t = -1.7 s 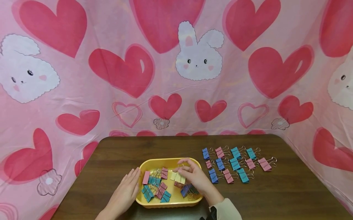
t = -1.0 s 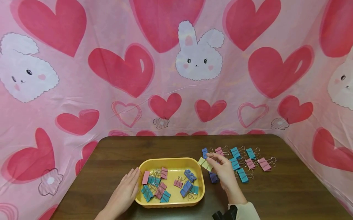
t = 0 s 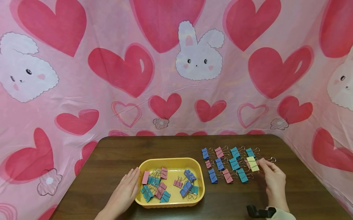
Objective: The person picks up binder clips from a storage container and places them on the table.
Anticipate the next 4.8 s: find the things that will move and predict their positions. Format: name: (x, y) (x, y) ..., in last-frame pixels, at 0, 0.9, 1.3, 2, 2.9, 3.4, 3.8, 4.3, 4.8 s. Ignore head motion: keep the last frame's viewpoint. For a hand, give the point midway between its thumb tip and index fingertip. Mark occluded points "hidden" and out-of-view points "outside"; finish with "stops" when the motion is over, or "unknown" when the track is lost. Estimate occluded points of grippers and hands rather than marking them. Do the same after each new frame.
yellow binder clip: (253, 164) (257, 175) stops
right hand: (262, 161) (265, 172) (266, 171) (262, 151) (188, 164) (177, 177) (175, 181) (176, 183) (179, 176)

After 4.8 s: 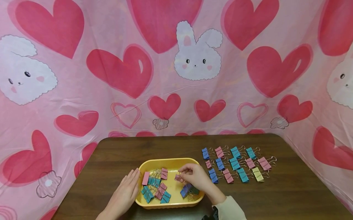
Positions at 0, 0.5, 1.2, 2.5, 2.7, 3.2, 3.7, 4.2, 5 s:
small pink binder clip: (179, 178) (197, 164) (241, 155) (272, 175) stops
right hand: (179, 176) (200, 161) (249, 152) (279, 171) (279, 171) (279, 154) (223, 153) (187, 170) (181, 177)

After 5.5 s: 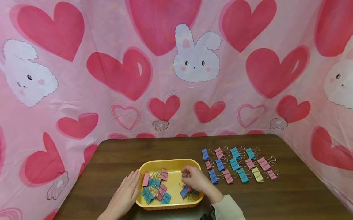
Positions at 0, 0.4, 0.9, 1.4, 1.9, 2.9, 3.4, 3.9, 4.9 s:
blue binder clip: (186, 176) (180, 180) (182, 172) (193, 163) (224, 154) (286, 174) (283, 175) (283, 173) (282, 173)
right hand: (180, 179) (180, 178) (184, 171) (197, 161) (236, 150) (301, 168) (299, 174) (299, 173) (294, 147)

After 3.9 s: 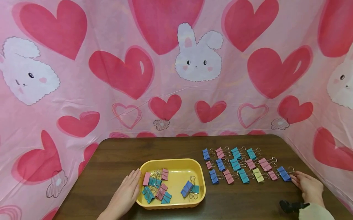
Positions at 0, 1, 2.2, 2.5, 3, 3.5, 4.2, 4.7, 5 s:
teal binder clip: (167, 198) (167, 198) (167, 198) (167, 198) (167, 198) (167, 198) (169, 199) (171, 200) (174, 196)
right hand: (301, 174) (296, 147) (207, 151) (188, 163) (166, 184) (160, 192) (160, 202) (166, 198) (169, 192)

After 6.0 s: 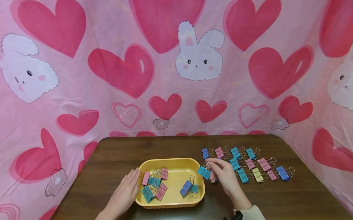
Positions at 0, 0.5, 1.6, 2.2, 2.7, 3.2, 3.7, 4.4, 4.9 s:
teal binder clip: (205, 172) (214, 188) (218, 190) stops
right hand: (208, 163) (218, 179) (225, 185) (225, 171) (199, 176) (188, 185) (187, 187) (184, 193) (184, 187)

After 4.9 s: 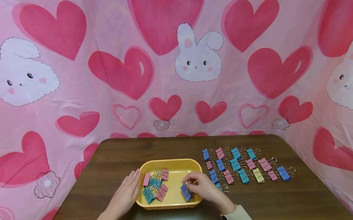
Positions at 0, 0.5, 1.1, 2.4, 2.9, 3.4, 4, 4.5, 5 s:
blue binder clip: (186, 193) (191, 181) (204, 174) (235, 190) stops
right hand: (185, 188) (190, 177) (207, 169) (239, 180) (240, 181) (246, 174) (219, 165) (197, 172) (189, 176)

